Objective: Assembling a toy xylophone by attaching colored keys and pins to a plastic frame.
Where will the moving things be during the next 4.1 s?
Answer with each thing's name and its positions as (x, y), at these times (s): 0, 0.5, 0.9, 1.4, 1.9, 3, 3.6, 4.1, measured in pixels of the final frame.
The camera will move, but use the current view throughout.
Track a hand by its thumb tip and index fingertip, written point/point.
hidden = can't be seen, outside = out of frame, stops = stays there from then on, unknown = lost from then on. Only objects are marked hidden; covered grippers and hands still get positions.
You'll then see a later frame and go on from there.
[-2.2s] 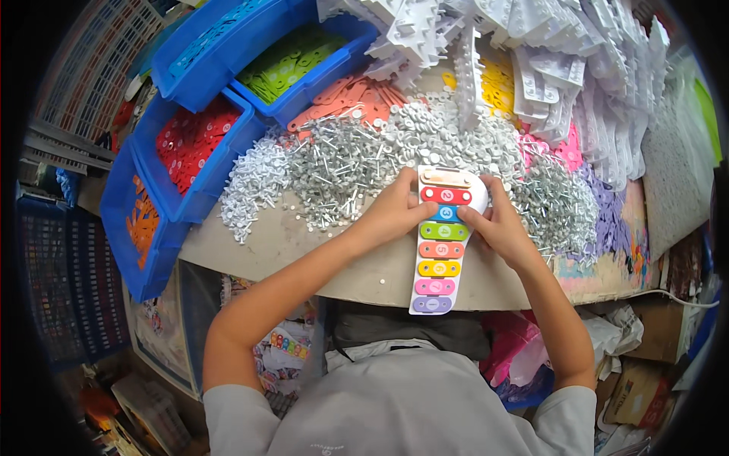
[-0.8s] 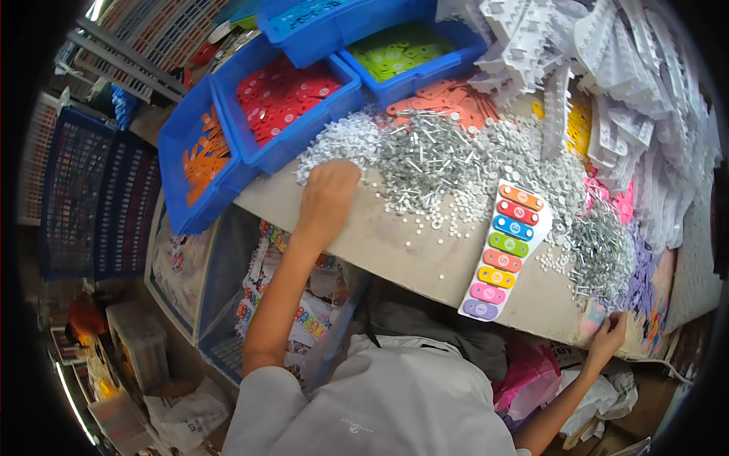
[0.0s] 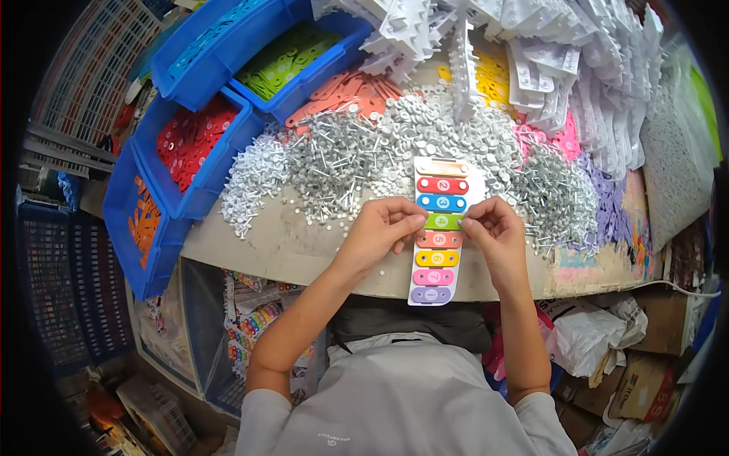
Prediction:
left hand: (422, 218)/(426, 215) (436, 214)/(423, 204) (434, 216)/(422, 201) (277, 189)/(274, 190) (272, 191)/(268, 194) (409, 234)/(413, 230) (356, 214)/(353, 193) (270, 195)/(265, 194)
right hand: (466, 219)/(474, 215) (461, 217)/(465, 228) (465, 216)/(466, 221) (590, 242)/(594, 235) (590, 243)/(591, 240) (472, 238)/(466, 240) (465, 239)/(462, 240) (467, 235)/(470, 242)

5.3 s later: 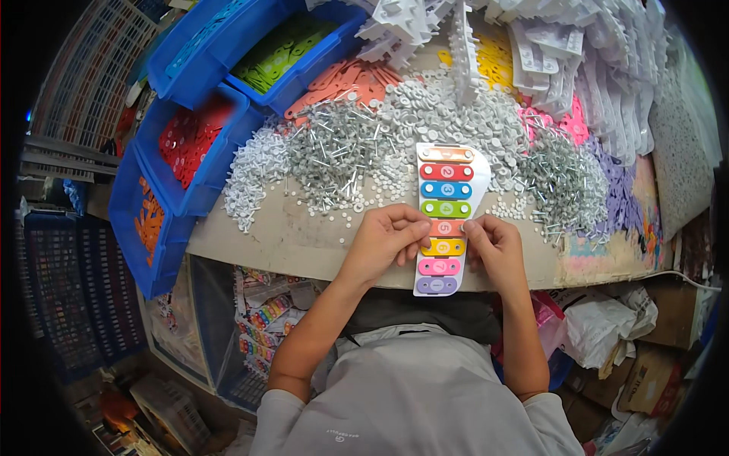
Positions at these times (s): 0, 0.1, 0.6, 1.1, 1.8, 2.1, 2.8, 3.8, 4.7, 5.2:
left hand: (425, 224)/(427, 221) (428, 222)/(423, 215) (449, 226)/(426, 209) (435, 224)/(427, 201) (295, 191)/(293, 189) (276, 182)/(272, 177) (275, 185)/(274, 181) (416, 249)/(420, 243) (441, 244)/(422, 215) (418, 240)/(402, 204)

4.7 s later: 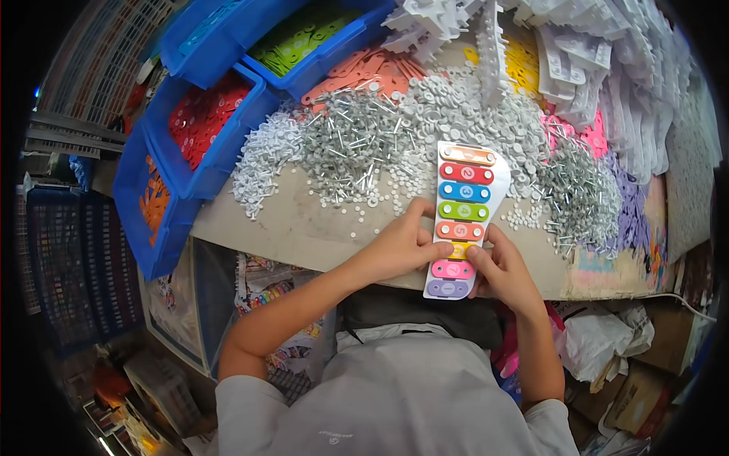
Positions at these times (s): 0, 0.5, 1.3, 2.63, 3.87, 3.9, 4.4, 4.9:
left hand: (454, 246)/(436, 214) (431, 240)/(418, 201) (284, 181)/(280, 181) (441, 265)/(430, 240) (298, 191)/(292, 183) (291, 191)/(286, 185) (304, 209)/(304, 205) (431, 293)/(436, 287)
right hand: (469, 248)/(466, 241) (531, 239)/(527, 234) (615, 247)/(618, 243) (470, 271)/(476, 268) (609, 247)/(617, 241) (611, 248)/(619, 242) (612, 255)/(617, 249) (573, 264)/(578, 264)

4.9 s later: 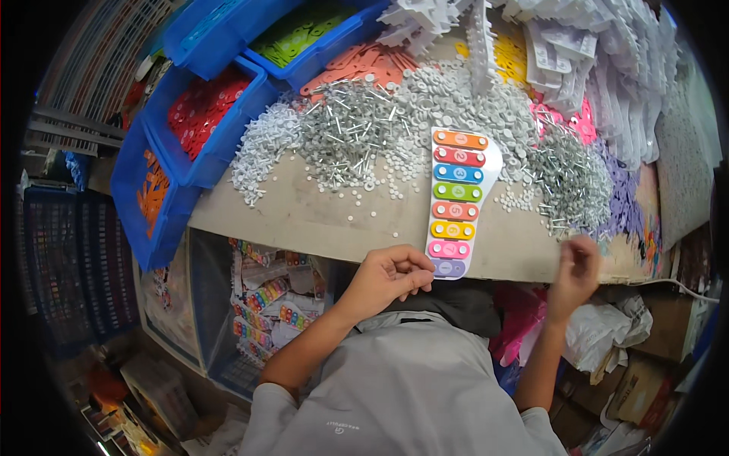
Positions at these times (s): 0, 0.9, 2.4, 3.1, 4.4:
toy xylophone with colored keys: (457, 202) (448, 203) (277, 337) (265, 353) hidden
left hand: (427, 275)/(432, 269) (444, 267)/(430, 228) (294, 327)/(301, 326) (286, 382)/(294, 384) (403, 220)/(405, 214)
right hand: (566, 246)/(571, 244) (465, 273)/(478, 265) (354, 317)/(340, 309) (362, 309)/(356, 301) (505, 41)/(502, 44)

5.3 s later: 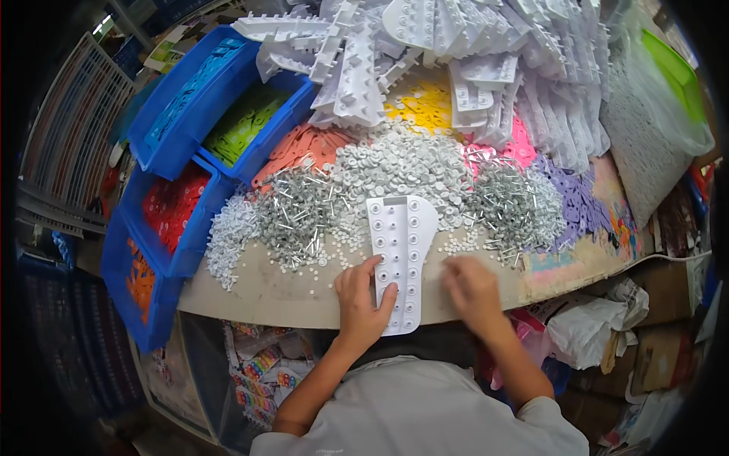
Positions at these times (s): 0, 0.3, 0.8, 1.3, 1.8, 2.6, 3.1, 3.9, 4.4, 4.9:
left hand: (392, 288)/(376, 258) (403, 275)/(387, 250) (351, 239)/(354, 231) (373, 209)/(372, 200) (397, 199)/(394, 198) (395, 208)/(396, 204) (364, 184)/(362, 178) (346, 207)/(351, 203) (356, 200)/(360, 185) (405, 234)/(402, 226)
right hand: (449, 272)/(449, 264) (482, 222)/(483, 218) (476, 223)/(473, 216) (407, 218)/(405, 202) (406, 224)/(409, 215) (406, 224)/(408, 218) (403, 225)/(404, 219) (484, 222)/(478, 215) (488, 222)/(484, 214) (432, 245)/(438, 238)

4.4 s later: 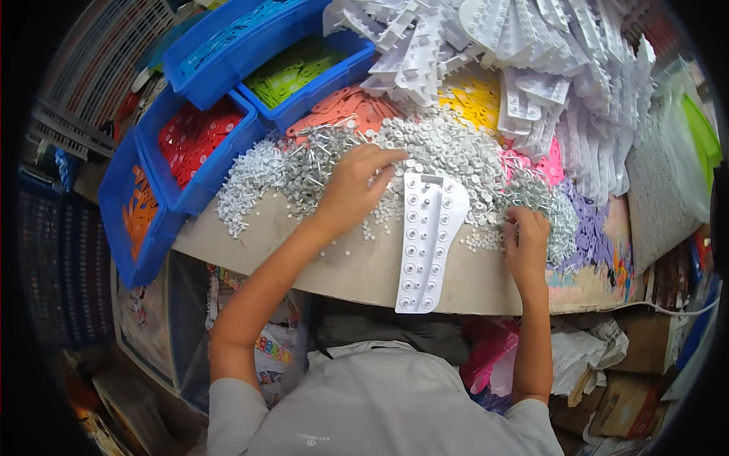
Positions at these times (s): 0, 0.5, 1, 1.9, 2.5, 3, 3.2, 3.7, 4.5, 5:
left hand: (391, 173)/(399, 159) (428, 218)/(428, 210) (405, 197)/(408, 189) (388, 180)/(386, 167) (425, 246)/(419, 239) (429, 247)/(424, 241) (429, 254)/(428, 247) (356, 196)/(354, 191) (349, 211)/(342, 207) (416, 272)/(419, 262)
right hand: (507, 226)/(506, 217) (453, 234)/(461, 228) (431, 238)/(436, 234) (503, 223)/(499, 217) (509, 214)/(504, 208) (455, 260)/(453, 253) (435, 269)/(439, 263) (429, 276)/(431, 271) (508, 235)/(510, 226) (502, 227)/(508, 225)

